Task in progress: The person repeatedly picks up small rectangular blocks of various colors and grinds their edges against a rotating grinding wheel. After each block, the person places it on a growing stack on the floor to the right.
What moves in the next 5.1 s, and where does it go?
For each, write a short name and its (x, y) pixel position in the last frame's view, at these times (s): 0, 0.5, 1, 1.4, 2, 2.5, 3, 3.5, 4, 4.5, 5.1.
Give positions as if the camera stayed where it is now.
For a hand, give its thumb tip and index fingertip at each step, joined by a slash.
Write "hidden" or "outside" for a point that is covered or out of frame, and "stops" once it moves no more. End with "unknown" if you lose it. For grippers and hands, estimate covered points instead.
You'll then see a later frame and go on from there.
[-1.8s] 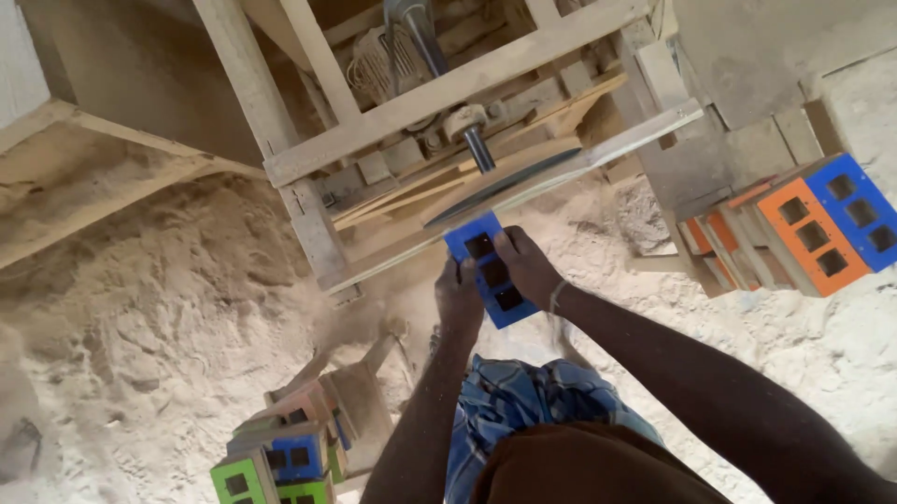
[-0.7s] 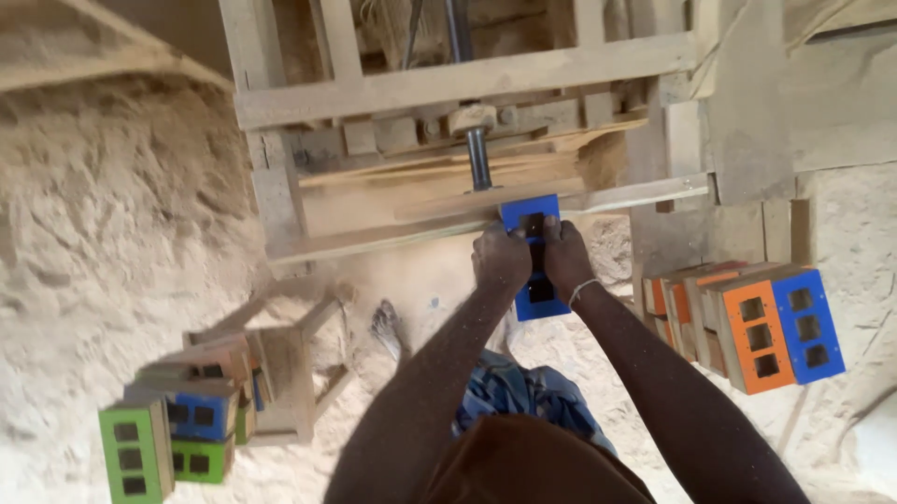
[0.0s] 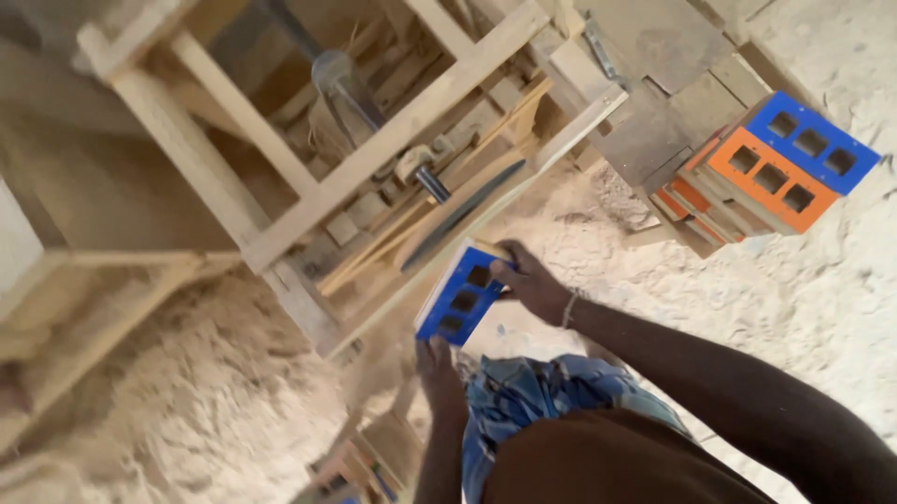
blue block with three square holes: (464, 295) (462, 257) (509, 192) (523, 180) (437, 278) (479, 233) (474, 241) (437, 266) (490, 207) (536, 173) (437, 242)
left hand: (434, 332)/(415, 320) (433, 290)/(436, 285) (477, 227)/(476, 229) (490, 210)/(485, 203) (419, 263)/(422, 268) (464, 227)/(461, 227) (463, 271)/(441, 250) (410, 298)/(418, 293) (463, 243)/(464, 244) (500, 213)/(497, 205) (404, 281)/(412, 277)
right hand: (494, 261)/(491, 248) (497, 227)/(491, 242) (542, 164)/(533, 181) (550, 158)/(560, 152) (440, 245)/(453, 254) (487, 206)/(498, 219) (498, 249)/(495, 202) (475, 234)/(476, 247) (531, 179)/(526, 194) (579, 145)/(563, 153) (474, 218)/(467, 211)

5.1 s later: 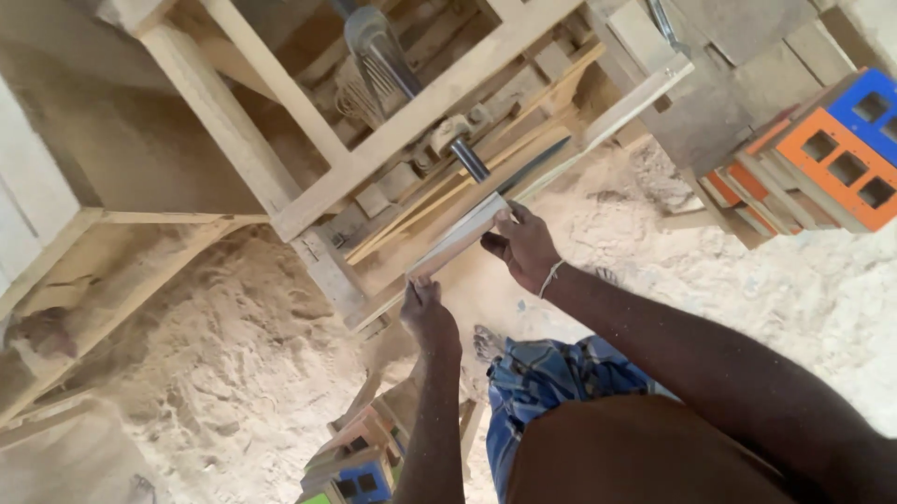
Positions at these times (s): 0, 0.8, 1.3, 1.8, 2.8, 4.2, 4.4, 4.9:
blue block with three square holes: (458, 239) (664, 143) hidden hidden (838, 95) stops
green block with three square holes: (317, 500) (317, 500) (317, 500) (275, 477) (439, 210) (470, 231) (487, 200) (573, 122)
left hand: (420, 275)/(427, 269) (615, 251)/(601, 219) (437, 397)/(411, 393) (350, 443)/(288, 459) (438, 192)/(439, 204) (438, 264)/(440, 259) (458, 239)/(459, 234) (528, 162)/(523, 162)
right hand: (498, 212)/(492, 202) (727, 100)/(726, 101) unknown

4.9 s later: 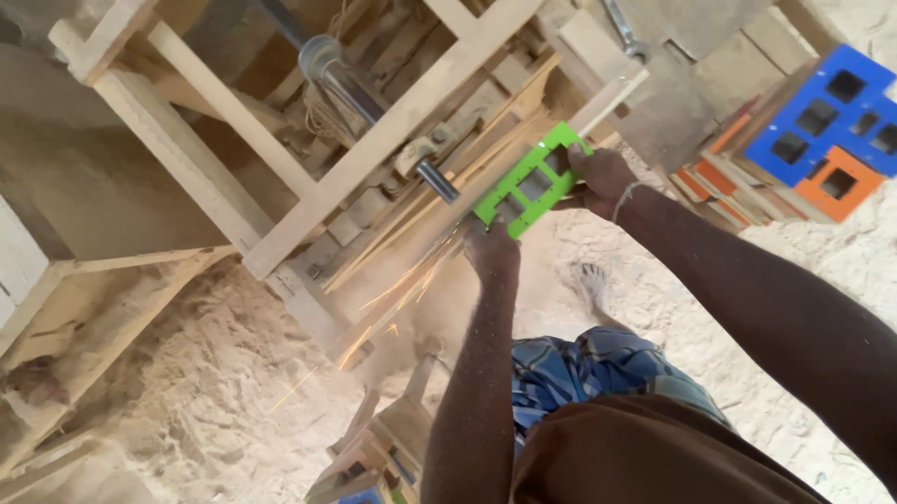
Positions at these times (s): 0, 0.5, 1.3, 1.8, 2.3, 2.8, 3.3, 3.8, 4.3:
green block with three square holes: (534, 182) (468, 308) (465, 253) (475, 298) (429, 301) (492, 231) (538, 173) (523, 260) (390, 282)
left hand: (496, 214)/(491, 211) (436, 300)/(423, 291) (437, 235)/(441, 243) (454, 318)/(428, 299) (403, 334)/(409, 328) (461, 263)/(458, 260) (503, 219)/(495, 211) (479, 307)/(446, 287) (369, 322)/(376, 314)
right hand: (567, 144)/(554, 157) (463, 274)/(461, 264) (463, 211)/(472, 230) (488, 286)/(483, 252) (462, 257)/(462, 270) (525, 182)/(519, 202) (576, 137)/(563, 150) (594, 218)/(562, 181) (432, 245)/(430, 238)

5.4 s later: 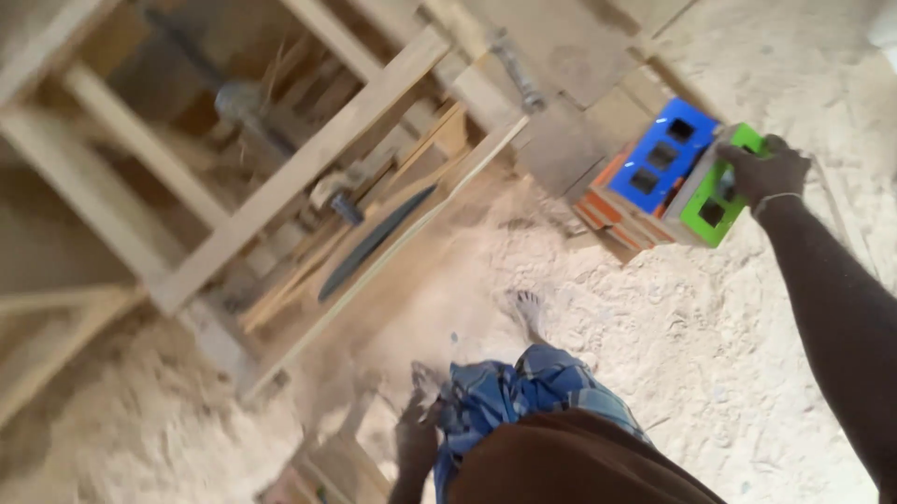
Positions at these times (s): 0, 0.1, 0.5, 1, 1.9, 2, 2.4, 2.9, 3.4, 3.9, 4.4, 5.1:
green block with three square holes: (725, 186) (708, 167) hidden hidden (709, 184) stops
green block with three square holes: hidden hidden outside outside (397, 392) (390, 359) (374, 305) (396, 289) (419, 254) (372, 306) (386, 278) (461, 232)
left hand: (443, 405)/(427, 391) (423, 438)/(406, 426) outside outside (409, 436)/(388, 414) (394, 390)/(366, 370) (336, 296)/(346, 293) (359, 271)/(367, 274) (388, 245)/(392, 246) (342, 353)/(348, 344) (355, 311)/(363, 305) (423, 272)/(409, 259)
right hand: (712, 154)/(750, 149) (651, 153)/(682, 146) (484, 270)/(497, 250) (536, 321)/(539, 302) (396, 386)/(386, 355) (384, 350)/(382, 328) (358, 275)/(371, 282) (377, 248)/(394, 261) (403, 227)/(415, 223) (403, 276)/(404, 281) (414, 242)/(417, 254) (501, 196)/(490, 200)

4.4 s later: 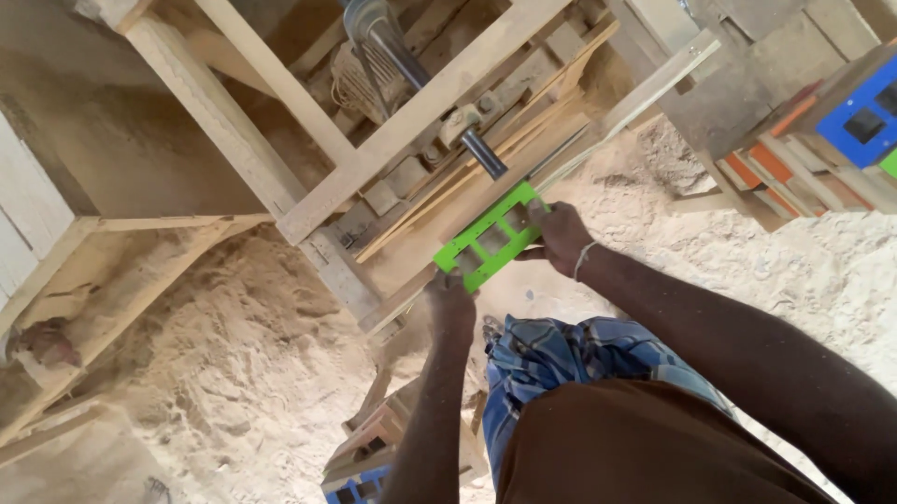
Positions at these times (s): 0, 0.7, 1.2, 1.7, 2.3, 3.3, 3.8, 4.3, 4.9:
green block with three square holes: (492, 238) (601, 198) (558, 280) (488, 261) (555, 208) (490, 250) (565, 170) (590, 217) (502, 278)
left hand: (457, 270)/(463, 265) (552, 239)/(535, 223) (529, 294)/(514, 269) (458, 243)/(458, 237) (527, 190)/(520, 195) (455, 284)/(456, 278) (527, 201)/(523, 197) (539, 269)/(513, 243) (466, 309)/(463, 297)
right hand: (531, 202)/(526, 215) (661, 161)/(638, 163) (563, 282)/(561, 253) (480, 217)/(487, 233) (544, 174)/(546, 191) (528, 218)/(520, 226) (605, 135)/(590, 152) (666, 181)/(625, 158) (544, 238)/(535, 231)

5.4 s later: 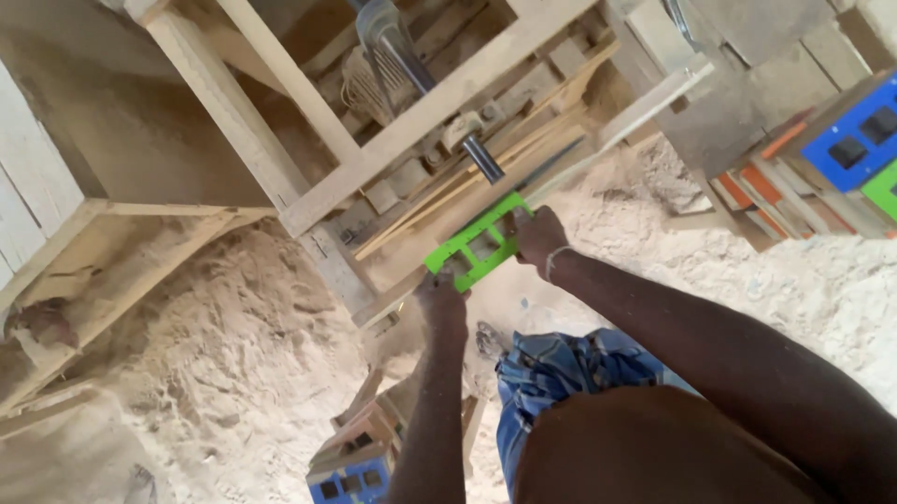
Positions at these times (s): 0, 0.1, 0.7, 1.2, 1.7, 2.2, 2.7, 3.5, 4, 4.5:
green block with three square holes: (481, 244) (500, 234) (580, 195) (476, 244) (540, 179) (864, 156) outside (875, 127) (875, 127) hidden
blue block with three square holes: (350, 483) (350, 483) (350, 483) (350, 483) (350, 483) (350, 483) (350, 483) (442, 354) (498, 275) (508, 231)
left hand: (449, 269)/(447, 264) (465, 259)/(464, 254) (537, 224)/(523, 209) (444, 280)/(444, 273) (505, 218)/(502, 220) (635, 334)/(630, 304) (416, 462)/(389, 469) (368, 373)/(342, 380) (482, 287)/(477, 264) (487, 218)/(479, 219)
right hand: (518, 207)/(523, 223) (536, 198)/(541, 215) (620, 156)/(600, 168) (518, 216)/(514, 205) (588, 155)/(583, 150) (797, 169)/(838, 131) (827, 194)/(870, 165) (552, 322)/(549, 299) (505, 251)/(500, 254) (508, 198)/(512, 216)

